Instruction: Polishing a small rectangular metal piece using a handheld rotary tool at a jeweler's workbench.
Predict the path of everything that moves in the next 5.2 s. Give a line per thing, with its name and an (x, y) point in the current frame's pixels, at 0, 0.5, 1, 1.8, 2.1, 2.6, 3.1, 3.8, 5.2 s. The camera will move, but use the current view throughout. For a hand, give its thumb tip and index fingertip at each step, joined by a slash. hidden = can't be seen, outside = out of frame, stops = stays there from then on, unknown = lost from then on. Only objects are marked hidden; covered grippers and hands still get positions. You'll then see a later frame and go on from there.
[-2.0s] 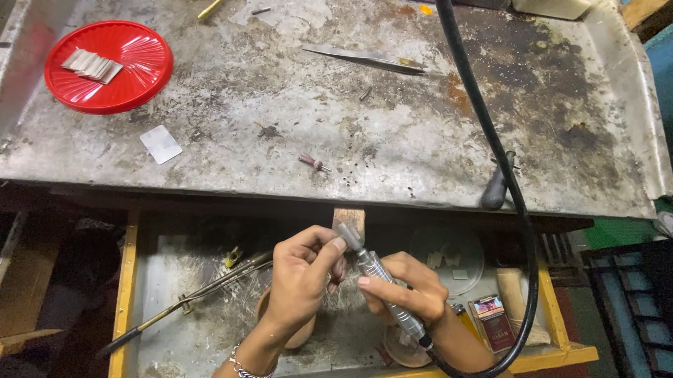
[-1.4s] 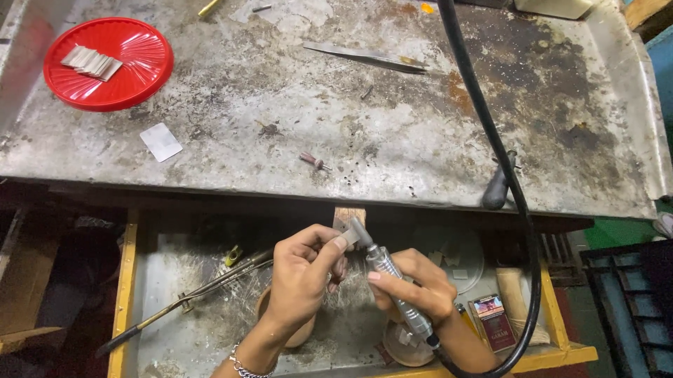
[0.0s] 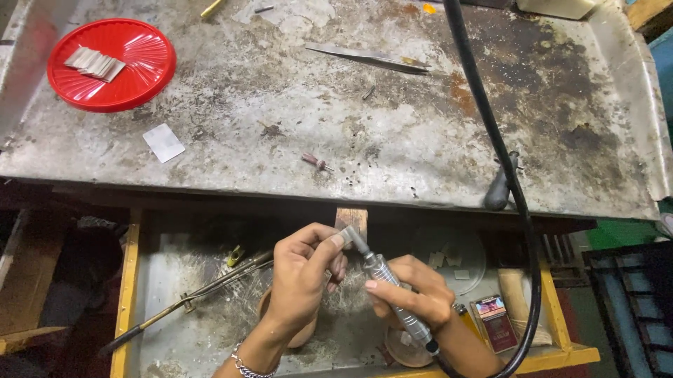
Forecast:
silver rotary tool handpiece with black flexible shaft: (394, 292) (411, 290) (399, 295) (395, 296) (394, 291) (388, 291) (412, 277) (389, 290) (392, 289)
right hand: (370, 295)/(368, 284) (384, 283)/(388, 280) (374, 297)/(373, 285) (371, 303)/(369, 287) (370, 296)/(369, 283) (364, 302)/(362, 282) (387, 270)/(389, 265) (368, 286)/(364, 278) (368, 283)/(372, 277)

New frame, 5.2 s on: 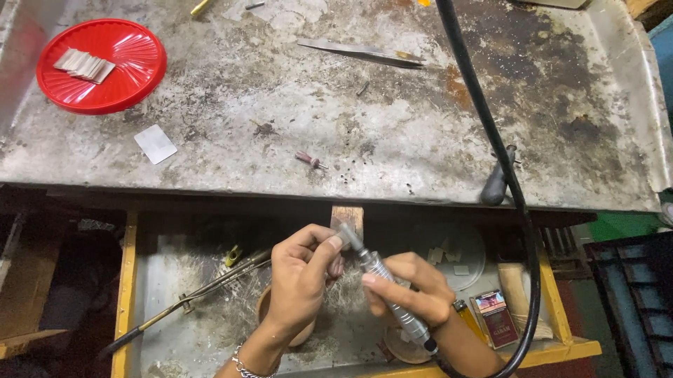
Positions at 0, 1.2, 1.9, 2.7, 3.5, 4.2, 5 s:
silver rotary tool handpiece with black flexible shaft: (389, 288) (386, 286) (391, 285) (403, 279) (392, 285) stops
right hand: (365, 281)/(368, 276) (362, 285)/(364, 274) (371, 289)/(368, 275) (377, 280)/(382, 264) (371, 280)/(368, 274) stops

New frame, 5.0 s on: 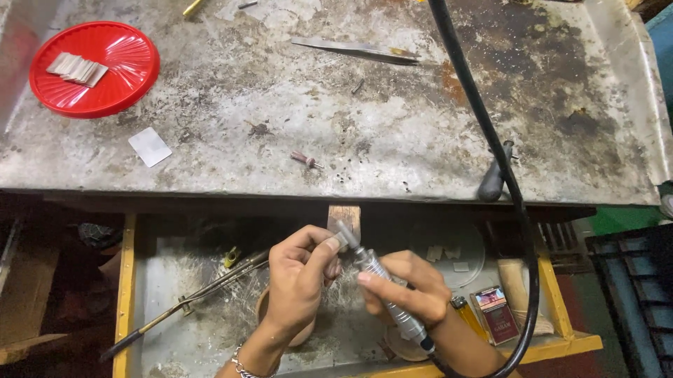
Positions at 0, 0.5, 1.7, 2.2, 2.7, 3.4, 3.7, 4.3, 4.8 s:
silver rotary tool handpiece with black flexible shaft: (385, 287) (399, 289) (380, 291) (391, 284) (392, 289) (386, 287) (386, 290) (420, 275) (402, 290)
right hand: (361, 287)/(362, 275) (373, 290)/(375, 276) (357, 297)/(358, 284) (369, 288)/(368, 275) (372, 293)/(369, 277) (362, 284)/(364, 276) (363, 287)/(364, 277) (398, 291)/(408, 259) (380, 301)/(382, 276)

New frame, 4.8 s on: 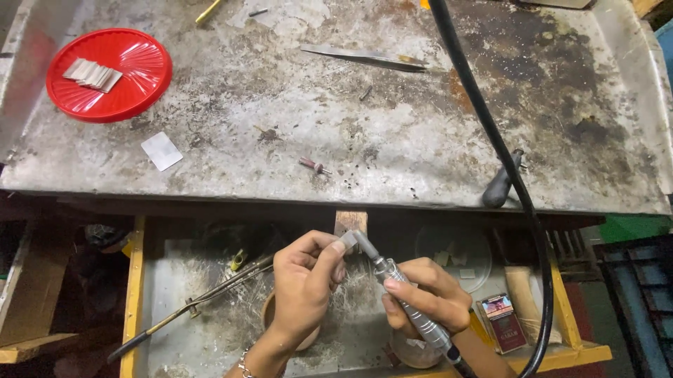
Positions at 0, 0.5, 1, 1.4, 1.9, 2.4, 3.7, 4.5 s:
silver rotary tool handpiece with black flexible shaft: (408, 297) (402, 296) (395, 300) (397, 300) (393, 298) (392, 295) (399, 293) (433, 286)
small rectangular metal piece: (347, 240) (351, 244) (347, 244) (347, 241) (348, 242) (350, 243) (350, 247) (387, 266)
left hand: (342, 242)/(346, 261) (345, 243)/(349, 262) (343, 243)/(351, 256) (341, 243)/(350, 255) (342, 245)/(352, 255) (344, 245)/(353, 257) (343, 247)/(347, 265) (380, 271)/(391, 284)
right hand: (386, 307)/(389, 283) (382, 293)/(384, 282) (371, 294)/(373, 287) (374, 299)/(375, 286) (374, 295)/(371, 286) (371, 294)/(371, 285) (374, 292)/(379, 278) (395, 282)/(417, 287)

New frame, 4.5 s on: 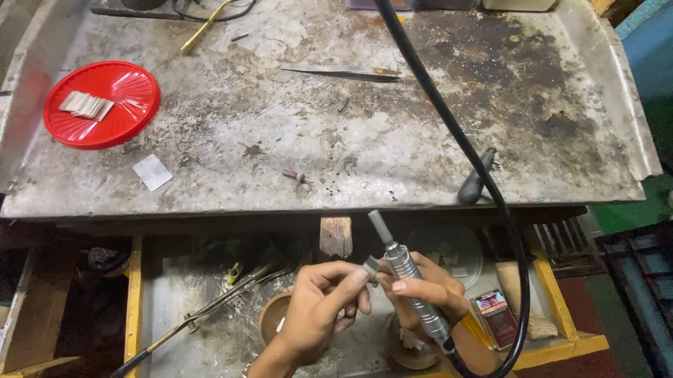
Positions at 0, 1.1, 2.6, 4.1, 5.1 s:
silver rotary tool handpiece with black flexible shaft: (412, 283) (414, 274) (392, 278) (397, 288) (389, 296)
small rectangular metal piece: (370, 268) (367, 272) (354, 263) (341, 249) (338, 254)
left hand: (365, 273)/(376, 285) (360, 276)/(361, 280) (348, 263)/(353, 272) (337, 255)/(346, 268) (333, 258)/(342, 267)
right hand: (378, 283)/(396, 285) (381, 270)/(394, 273) (368, 283)/(367, 276) (378, 288)/(381, 267) (369, 297)/(372, 276)

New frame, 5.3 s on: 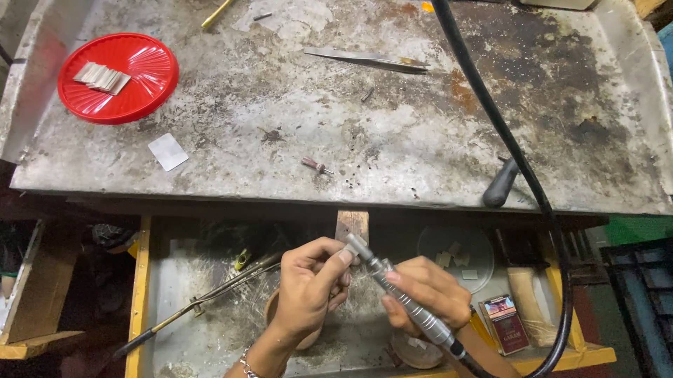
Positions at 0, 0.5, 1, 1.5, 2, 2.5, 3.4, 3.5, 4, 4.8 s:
right hand: (384, 300)/(389, 278) (386, 295)/(390, 272) (380, 295)/(386, 279) (378, 297)/(383, 278) (382, 289)/(388, 274) (384, 291)/(390, 274) (383, 303)/(387, 278) (379, 295)/(386, 279) (397, 296)/(405, 275) (378, 297)/(382, 278)

